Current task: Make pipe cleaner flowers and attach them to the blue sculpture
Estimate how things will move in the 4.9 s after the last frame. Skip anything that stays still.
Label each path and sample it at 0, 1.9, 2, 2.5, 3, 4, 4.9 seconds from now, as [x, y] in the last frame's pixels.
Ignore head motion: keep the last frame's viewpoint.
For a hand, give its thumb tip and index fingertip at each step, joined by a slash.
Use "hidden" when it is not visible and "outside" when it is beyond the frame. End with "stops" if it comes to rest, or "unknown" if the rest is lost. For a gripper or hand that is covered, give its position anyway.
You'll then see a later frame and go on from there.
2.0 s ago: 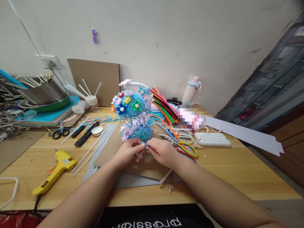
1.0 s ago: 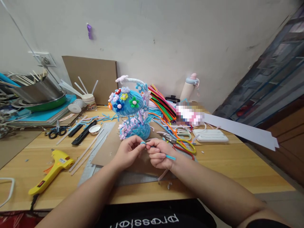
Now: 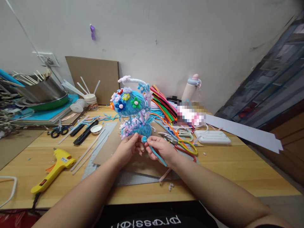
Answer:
light blue pipe cleaner flower: [144, 139] [145, 145] [148, 149] [150, 154] [152, 159] [145, 145] [150, 148]
red and yellow handled scissors: [180, 142] [174, 176] [172, 177] [169, 174] [170, 179] [175, 138] [175, 138]
light blue pipe cleaner length: [158, 155] [161, 138] [162, 145] [163, 145] [163, 158] [157, 161] [157, 161]
left hand: [140, 134]/[144, 140] [146, 143]/[143, 148] [149, 148]/[146, 152] [153, 152]/[149, 157] [155, 157]/[151, 161] [145, 139]/[145, 143] [150, 149]/[149, 150]
right hand: [147, 140]/[146, 146] [165, 176]/[166, 181] [162, 175]/[162, 181] [158, 162]/[159, 179] [159, 166]/[164, 187] [146, 146]/[145, 146] [149, 145]/[151, 146]

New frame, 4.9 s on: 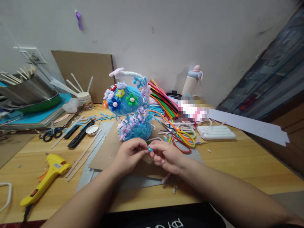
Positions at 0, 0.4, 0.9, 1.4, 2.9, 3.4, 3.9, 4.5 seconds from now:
left hand: [151, 151]/[150, 152] [151, 152]/[150, 153] [148, 147]/[146, 146] [149, 148]/[147, 147] [147, 151]/[150, 156] [147, 147]/[146, 148] [147, 148]/[146, 148] [144, 148]/[145, 150]

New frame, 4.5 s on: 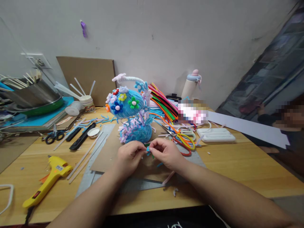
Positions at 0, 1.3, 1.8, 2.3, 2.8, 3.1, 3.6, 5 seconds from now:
left hand: [145, 150]/[146, 153] [150, 153]/[148, 155] [150, 155]/[148, 152] [151, 157]/[147, 152] [147, 148]/[143, 146] [148, 149]/[147, 148] [149, 151]/[148, 154] [150, 147]/[148, 147]
right hand: [150, 149]/[150, 151] [151, 150]/[147, 150] [150, 156]/[151, 150] [149, 158]/[151, 153] [151, 153]/[152, 144] [150, 153]/[149, 155] [152, 153]/[147, 153] [148, 149]/[151, 151]

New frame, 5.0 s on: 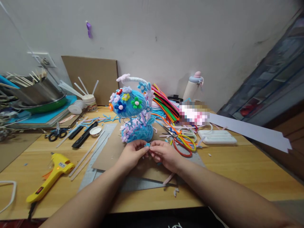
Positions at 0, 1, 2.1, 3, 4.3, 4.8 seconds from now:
right hand: [149, 148]/[152, 151] [151, 152]/[150, 153] [149, 149]/[151, 151] [150, 145]/[152, 146] [151, 148]/[147, 146] [152, 151]/[149, 152]

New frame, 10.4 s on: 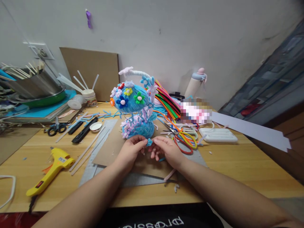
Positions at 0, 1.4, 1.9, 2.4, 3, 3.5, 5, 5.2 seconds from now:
left hand: [150, 140]/[147, 143] [153, 145]/[150, 146] [152, 144]/[150, 144] [153, 144]/[151, 145] [150, 140]/[149, 142] [152, 144]/[151, 144] [153, 148]/[153, 148] [151, 148]/[151, 147]
right hand: [152, 140]/[150, 144] [153, 143]/[155, 145] [150, 145]/[152, 148] [153, 146]/[154, 151] [151, 144]/[154, 146] [152, 146]/[151, 149] stops

